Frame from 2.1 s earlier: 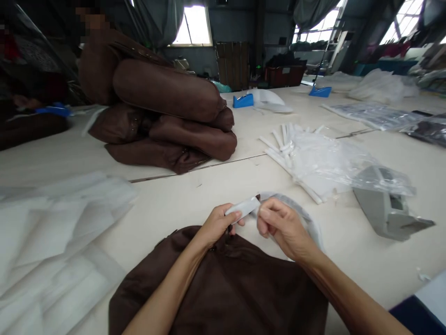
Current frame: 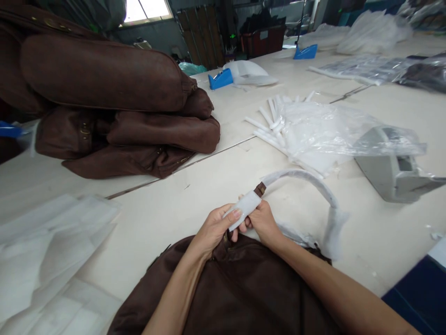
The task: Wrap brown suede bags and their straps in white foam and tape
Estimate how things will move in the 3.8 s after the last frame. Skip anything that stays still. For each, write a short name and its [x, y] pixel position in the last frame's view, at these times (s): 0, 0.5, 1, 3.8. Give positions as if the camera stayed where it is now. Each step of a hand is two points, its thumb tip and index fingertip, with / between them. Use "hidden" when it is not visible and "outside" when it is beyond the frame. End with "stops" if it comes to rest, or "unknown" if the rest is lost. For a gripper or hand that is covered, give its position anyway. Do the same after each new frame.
brown suede bag with foam-wrapped strap: [240, 293] [225, 289] [210, 285] [337, 202]
right hand: [238, 202]/[241, 214] [343, 254]/[342, 260] [292, 293]/[286, 239] outside

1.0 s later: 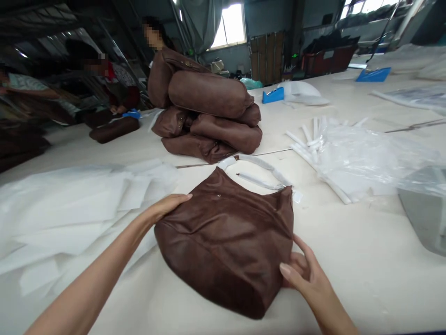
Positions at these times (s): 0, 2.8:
brown suede bag with foam-wrapped strap: [226, 242] [347, 213]
left hand: [197, 190]/[195, 193] outside
right hand: [286, 261]/[294, 235] outside

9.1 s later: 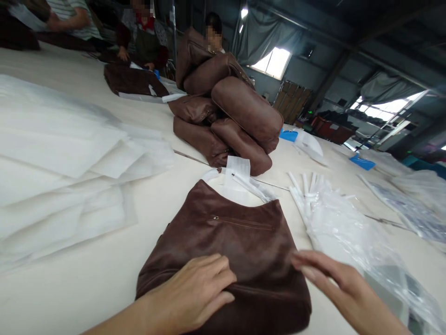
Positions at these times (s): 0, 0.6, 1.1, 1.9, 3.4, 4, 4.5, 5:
brown suede bag with foam-wrapped strap: [233, 261] [232, 267] [235, 254] [239, 248] [247, 253] [246, 256] [235, 239] [243, 250]
left hand: [230, 296]/[231, 291] [160, 269]/[158, 241] [187, 251]/[190, 226] [229, 271]/[233, 244] [173, 262]/[174, 277] [155, 271]/[175, 270] [220, 279]/[235, 253] [212, 278]/[234, 255]

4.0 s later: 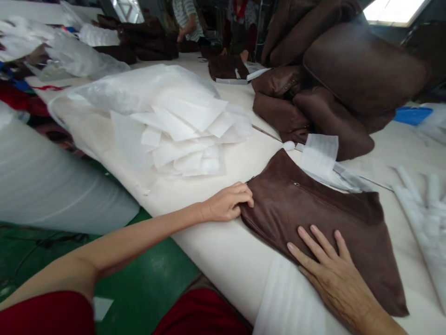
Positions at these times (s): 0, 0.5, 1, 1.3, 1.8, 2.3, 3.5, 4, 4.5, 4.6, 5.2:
brown suede bag with foam-wrapped strap: [321, 228] [304, 210] [316, 223] [310, 220] [300, 206] [297, 205] [319, 220] [288, 203] [266, 190] [264, 195] [299, 217]
long ribbed white foam strip: [289, 302] [289, 302] [289, 302] [289, 302] [318, 150] [318, 151] [311, 207] [311, 197] [312, 188] [320, 195] [310, 225]
white foam sheet: hidden hidden hidden hidden hidden hidden hidden [168, 102] [154, 98] [176, 103] [330, 208]
left hand: [239, 204]/[253, 210] [285, 237]/[303, 222] [276, 233]/[303, 223] [293, 225]/[316, 215] [289, 226]/[312, 214] [292, 228]/[310, 214] [287, 225]/[298, 225] unknown
right hand: [312, 261]/[288, 246] [325, 281]/[326, 251] [323, 222]/[331, 197] [310, 223]/[313, 202] [318, 151]/[327, 150] [323, 156]/[329, 156] [316, 265]/[308, 258] [225, 147]/[219, 131] [216, 133]/[209, 132] [241, 139]/[237, 136] outside

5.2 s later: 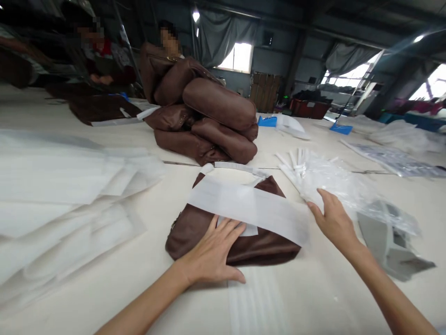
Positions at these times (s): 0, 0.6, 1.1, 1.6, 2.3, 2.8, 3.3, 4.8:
brown suede bag with foam-wrapped strap: [233, 228] [243, 231] [243, 228] [243, 225] [251, 221] [255, 210] [248, 211] [231, 215]
long ribbed white foam strip: [245, 227] [247, 225] [245, 215] [242, 203] [241, 202] [241, 200] [246, 198] [238, 202]
white foam sheet: [247, 207] [251, 200] [285, 244] [265, 246] [265, 259] [250, 259] [243, 248] [254, 258]
left hand: [246, 285]/[246, 226] [239, 246]/[247, 228] unknown
right hand: [308, 200]/[312, 190] [301, 212]/[288, 196] [308, 298]/[305, 284] [282, 311]/[263, 303] [276, 275]/[269, 270] [257, 240]/[259, 249] [250, 222]/[251, 228] [328, 233]/[321, 215]

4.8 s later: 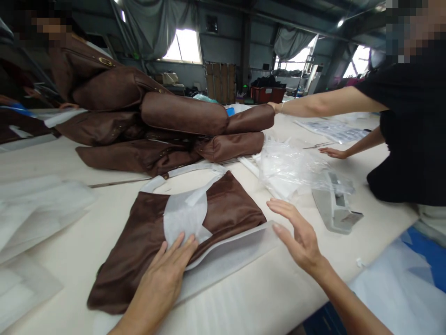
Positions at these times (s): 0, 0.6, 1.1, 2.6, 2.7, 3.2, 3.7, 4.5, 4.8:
brown suede bag with foam-wrapped strap: [181, 233] [179, 235] [179, 233] [190, 233] [187, 237] [194, 232] [199, 235] [195, 233] [190, 235]
long ribbed white foam strip: [187, 216] [187, 219] [185, 220] [191, 228] [184, 233] [192, 226] [224, 322] [194, 261] [189, 249]
left hand: [174, 265]/[197, 243] [172, 270]/[199, 245] [169, 270]/[199, 245] [187, 272]/[205, 252] [186, 275]/[205, 253] [203, 282]/[207, 247] [206, 296]/[214, 254] [188, 292]/[205, 261] [181, 276]/[196, 264]
right hand: [275, 223]/[266, 207] [267, 188]/[264, 187] [267, 185]/[270, 185] [192, 271]/[196, 273] [200, 262]/[192, 246] [220, 274]/[204, 250] outside/[233, 330] [203, 288]/[198, 296] [196, 240]/[213, 249]

